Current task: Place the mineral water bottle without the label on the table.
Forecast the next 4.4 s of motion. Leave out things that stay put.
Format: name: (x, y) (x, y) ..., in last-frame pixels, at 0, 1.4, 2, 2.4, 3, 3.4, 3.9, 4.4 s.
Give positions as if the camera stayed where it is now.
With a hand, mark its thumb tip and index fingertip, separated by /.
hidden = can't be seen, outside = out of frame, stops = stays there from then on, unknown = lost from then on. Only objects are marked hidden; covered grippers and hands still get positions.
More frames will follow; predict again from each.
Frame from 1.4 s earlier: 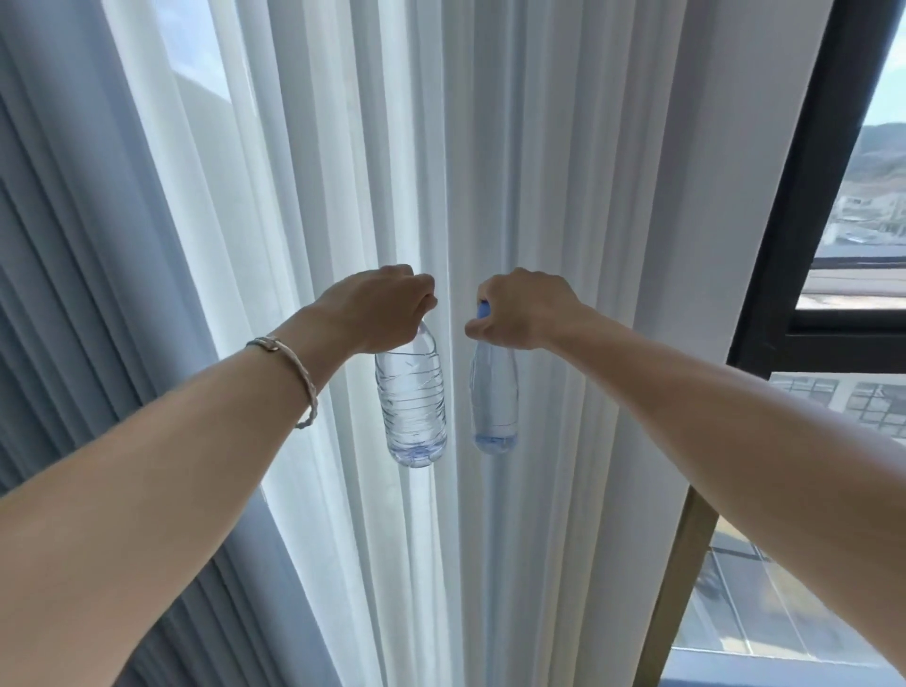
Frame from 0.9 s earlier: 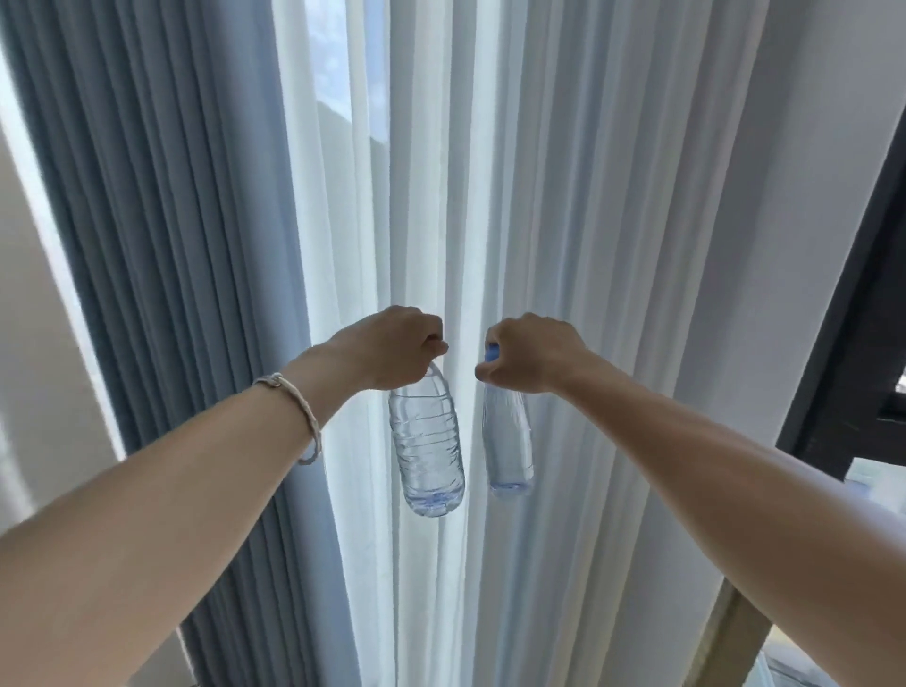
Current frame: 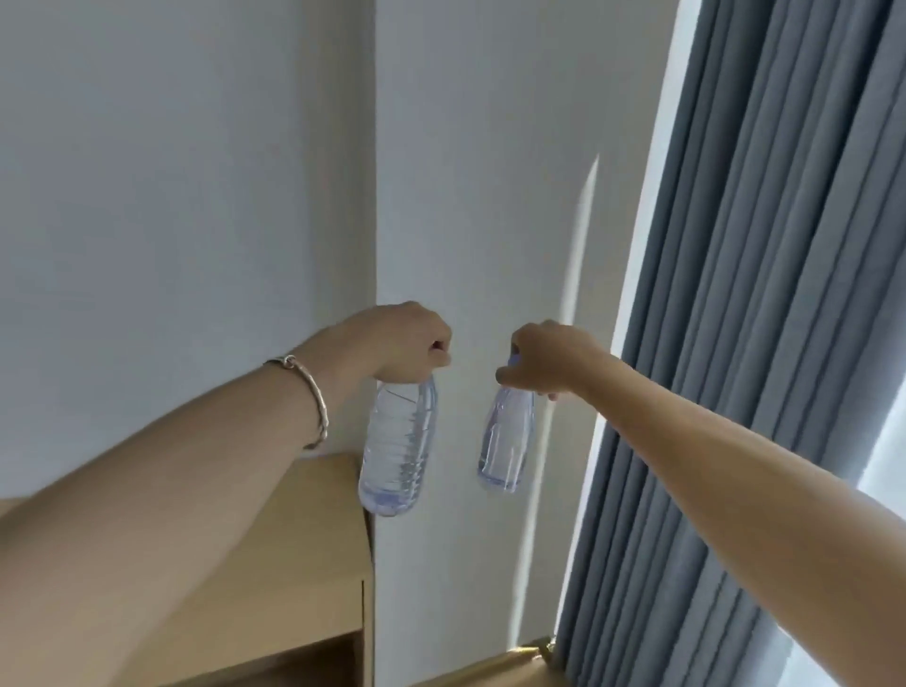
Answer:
ribbed clear water bottle with blue cap: (398, 442) outside outside outside outside stops
slim clear water bottle with blue cap: (507, 433) (80, 409) outside outside outside stops
left hand: (444, 351)/(432, 365) (3, 394)/outside outside outside outside outside outside outside
right hand: (507, 371)/(519, 373) (65, 373)/(82, 376) outside/(3, 411) outside outside outside stops

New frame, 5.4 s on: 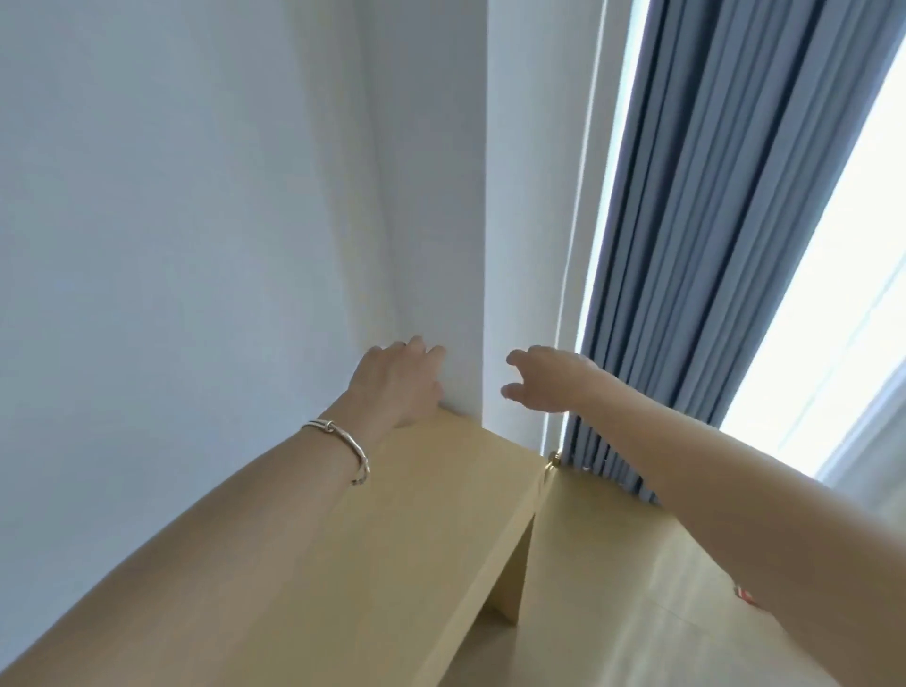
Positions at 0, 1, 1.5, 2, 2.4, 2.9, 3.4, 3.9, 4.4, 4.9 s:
slim clear water bottle with blue cap: hidden (850, 605) (850, 605) (850, 605) (850, 605) (850, 605) (850, 605) (850, 605) (874, 613) outside
slim clear water bottle with blue cap: hidden (897, 624) (897, 624) (897, 624) (897, 624) (897, 624) (897, 624) (897, 624) outside outside
left hand: (435, 370)/(434, 352) outside outside outside outside outside (892, 561)/(882, 560) (878, 592)/(878, 586) (886, 588)/(886, 590) outside
right hand: (501, 384)/(509, 358) outside outside outside outside outside outside outside/(905, 605) outside outside

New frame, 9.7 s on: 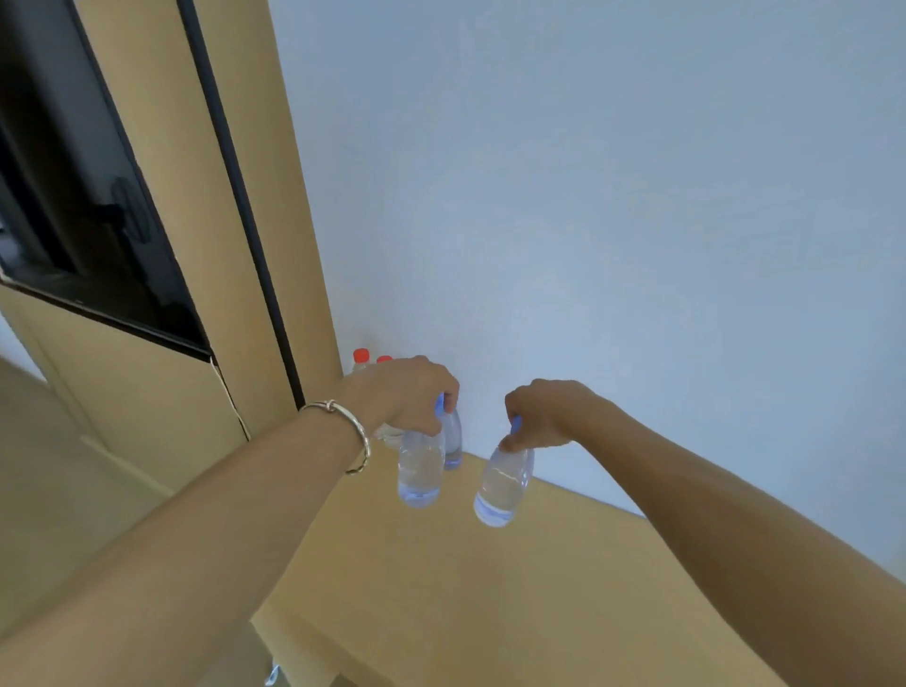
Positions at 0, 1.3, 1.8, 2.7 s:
slim clear water bottle with blue cap: (420, 462) (483, 442) (470, 438) (465, 442)
slim clear water bottle with blue cap: (505, 480) (508, 449) (494, 442) (490, 447)
left hand: (433, 420)/(452, 410) (487, 419)/(497, 421) (481, 421)/(484, 417) (481, 420)/(486, 420)
right hand: (500, 443)/(520, 428) (506, 432)/(511, 425) (494, 423)/(497, 417) (493, 431)/(508, 422)

